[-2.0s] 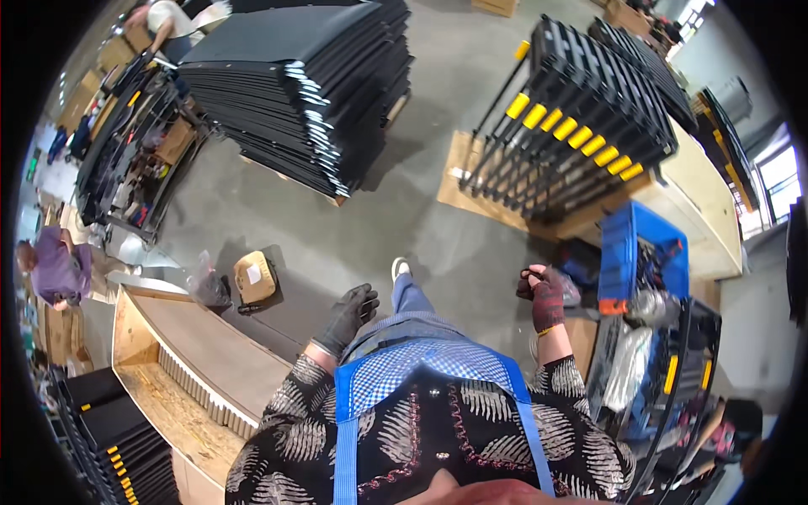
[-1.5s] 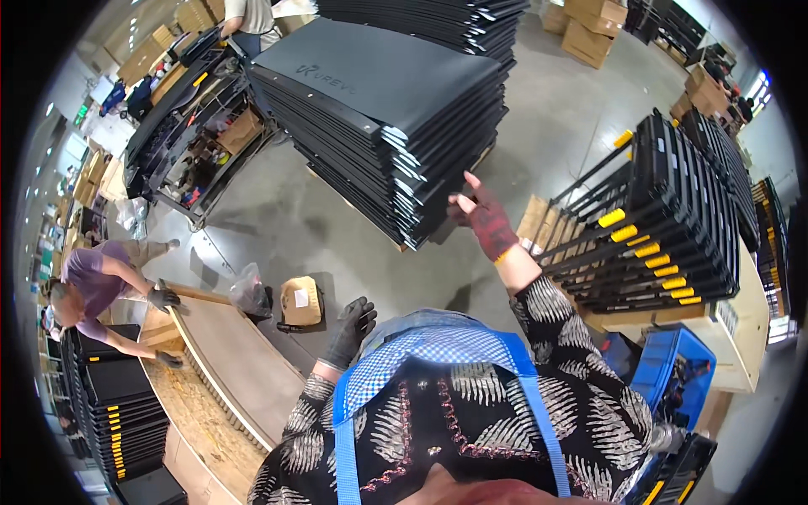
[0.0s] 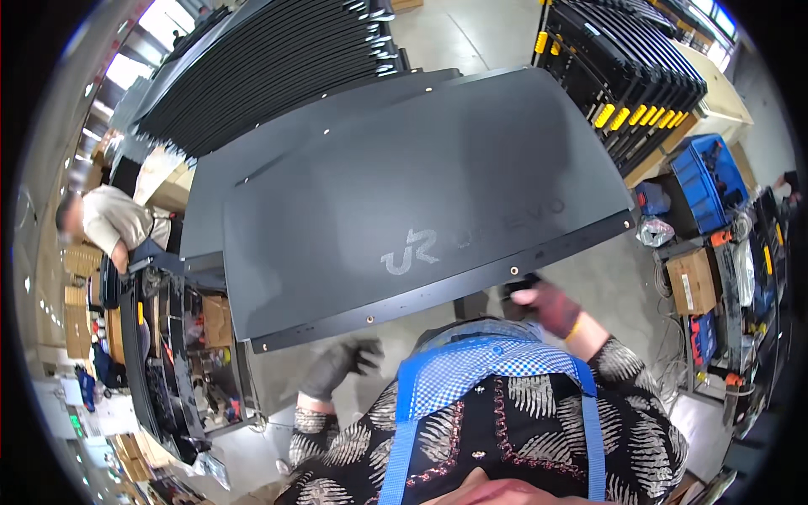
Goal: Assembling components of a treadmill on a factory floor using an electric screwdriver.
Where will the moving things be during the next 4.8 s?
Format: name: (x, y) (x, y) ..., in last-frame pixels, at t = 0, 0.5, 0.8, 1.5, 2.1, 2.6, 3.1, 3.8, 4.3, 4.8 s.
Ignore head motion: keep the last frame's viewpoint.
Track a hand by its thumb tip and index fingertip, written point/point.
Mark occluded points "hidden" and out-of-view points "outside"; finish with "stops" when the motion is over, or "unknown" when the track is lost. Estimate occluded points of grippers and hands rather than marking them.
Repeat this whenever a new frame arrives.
dark grey UREVO treadmill deck with belt: (423, 208) (452, 193) (468, 178) (659, 214) (787, 286) hidden hidden (784, 286) stops
left hand: (353, 343)/(376, 342) (334, 127)/(325, 106) (341, 124)/(330, 118) (573, 193)/(541, 158) (762, 199)/(766, 183) (781, 289)/(781, 286) (778, 322)/(779, 317) (765, 353)/(769, 345) (764, 355)/(764, 351) (777, 345)/(767, 352)
right hand: (517, 294)/(508, 287) (438, 294)/(432, 288) (432, 299)/(431, 297) (593, 311)/(580, 307) (758, 346)/(760, 351) unknown

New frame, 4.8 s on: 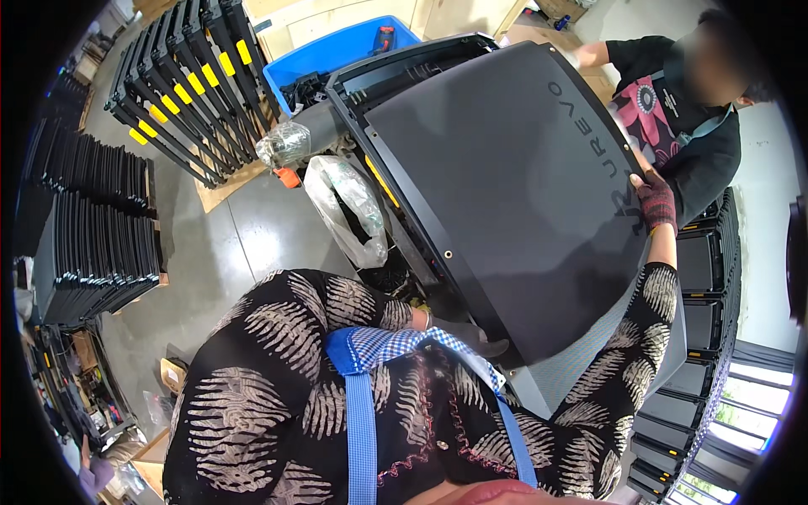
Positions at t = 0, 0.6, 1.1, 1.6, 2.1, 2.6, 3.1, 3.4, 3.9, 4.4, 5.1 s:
dark grey UREVO treadmill deck with belt: (528, 211) (503, 209) (496, 233) stops
orange power screwdriver with hose: (418, 374) (418, 374) (418, 374) (418, 374) (425, 375) (426, 380) (398, 411) (384, 425) (442, 454) (450, 409) (482, 385)
left hand: (502, 349)/(472, 356) (382, 245)/(371, 240) (361, 228)/(359, 227) (360, 234)/(359, 234) (359, 214)/(357, 212) (356, 191)/(363, 209) (384, 266)/(382, 261) (387, 268)/(387, 264) (404, 277)/(397, 282) (395, 286)/(400, 298) (403, 303)/(409, 299)
right hand: (633, 176)/(642, 164) (616, 196)/(629, 176) (500, 377)/(512, 361) (406, 375)/(404, 369) (422, 375)/(420, 372) (421, 370)/(427, 377) (397, 402)/(408, 404) (383, 418)/(393, 418) (440, 445)/(470, 444) (422, 407)/(483, 419) (456, 384)/(510, 381)

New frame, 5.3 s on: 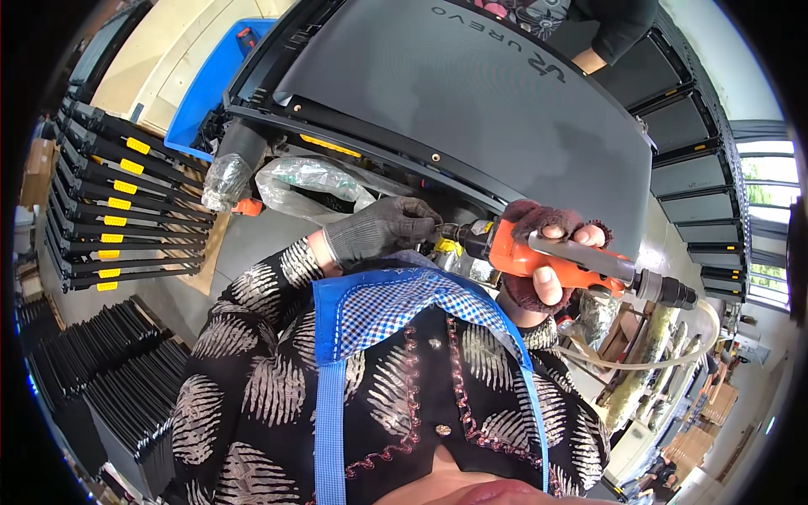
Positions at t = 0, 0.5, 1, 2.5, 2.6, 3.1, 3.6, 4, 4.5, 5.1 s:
orange power screwdriver with hose: (555, 256) (519, 173) (470, 85) (475, 133) stops
small metal socket wrench: hidden hidden hidden hidden hidden (399, 218) (366, 218) (411, 223) (416, 234) (416, 214)
left hand: (435, 226)/(439, 226) (435, 148)/(445, 155) (300, 101)/(283, 105) (428, 230)/(431, 223) (423, 228)/(425, 222) (388, 233)/(393, 212) (379, 213)/(390, 202) (408, 223)/(414, 226) (414, 222)/(414, 214) (407, 210)/(405, 188)
right hand: (536, 269)/(583, 239) (488, 162)/(526, 133) (440, 89)/(445, 67) (446, 277)/(449, 266) (441, 268)/(444, 259) (433, 232)/(431, 227) (440, 249)/(441, 243) (490, 247)/(486, 239) (440, 236)/(433, 226) (430, 228)/(426, 224)

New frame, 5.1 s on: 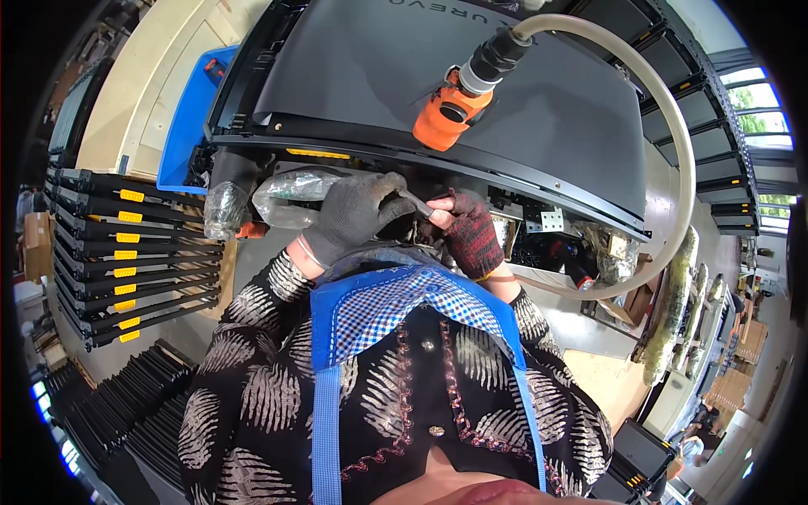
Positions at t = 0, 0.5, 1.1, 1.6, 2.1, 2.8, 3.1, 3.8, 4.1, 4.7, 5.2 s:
orange power screwdriver with hose: (452, 111) (452, 111) (452, 111) (448, 110) (455, 102) (459, 96) (487, 133) (558, 361) (584, 339) (648, 313) (665, 313)
small metal socket wrench: (414, 203) (401, 206) (405, 207) (413, 202) (405, 198) (410, 182) (405, 202) hidden hidden hidden hidden
left hand: (405, 202)/(398, 181) (411, 175)/(414, 201) (415, 164)/(418, 167) (431, 161)/(433, 157) (429, 163)/(427, 162) (410, 171)/(417, 169) (399, 211)/(399, 206) (403, 204)/(407, 202) (438, 224)/(449, 224) (551, 255)/(547, 254) (595, 265)/(589, 263)
right hand: (431, 215)/(426, 211) (412, 186)/(413, 165) (423, 206)/(422, 174) (422, 126)/(437, 66) (425, 110)/(442, 79) (429, 95)/(446, 66) (463, 134)/(486, 103) (552, 363)/(581, 356) (579, 348)/(605, 336) (641, 324)/(657, 301) (659, 323)/(674, 306)

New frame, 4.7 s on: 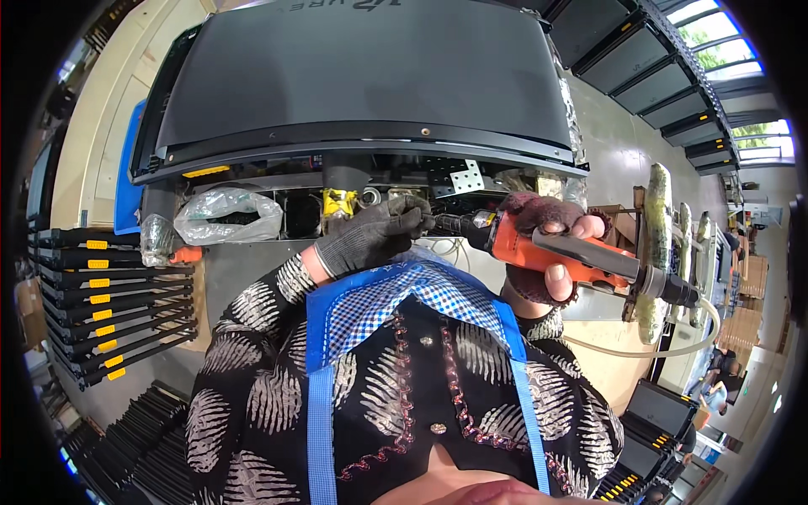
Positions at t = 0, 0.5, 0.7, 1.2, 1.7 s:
orange power screwdriver with hose: (562, 252) (597, 257) (600, 247) (600, 159) (597, 127)
left hand: (419, 209)/(430, 212) (502, 212)/(501, 214) (522, 188)/(527, 190) (545, 161)/(551, 157) (470, 192)/(472, 187)
right hand: (555, 271)/(577, 234) (607, 269)/(625, 242) (609, 254)/(629, 235) (594, 136)/(611, 131) (588, 111)/(600, 104)

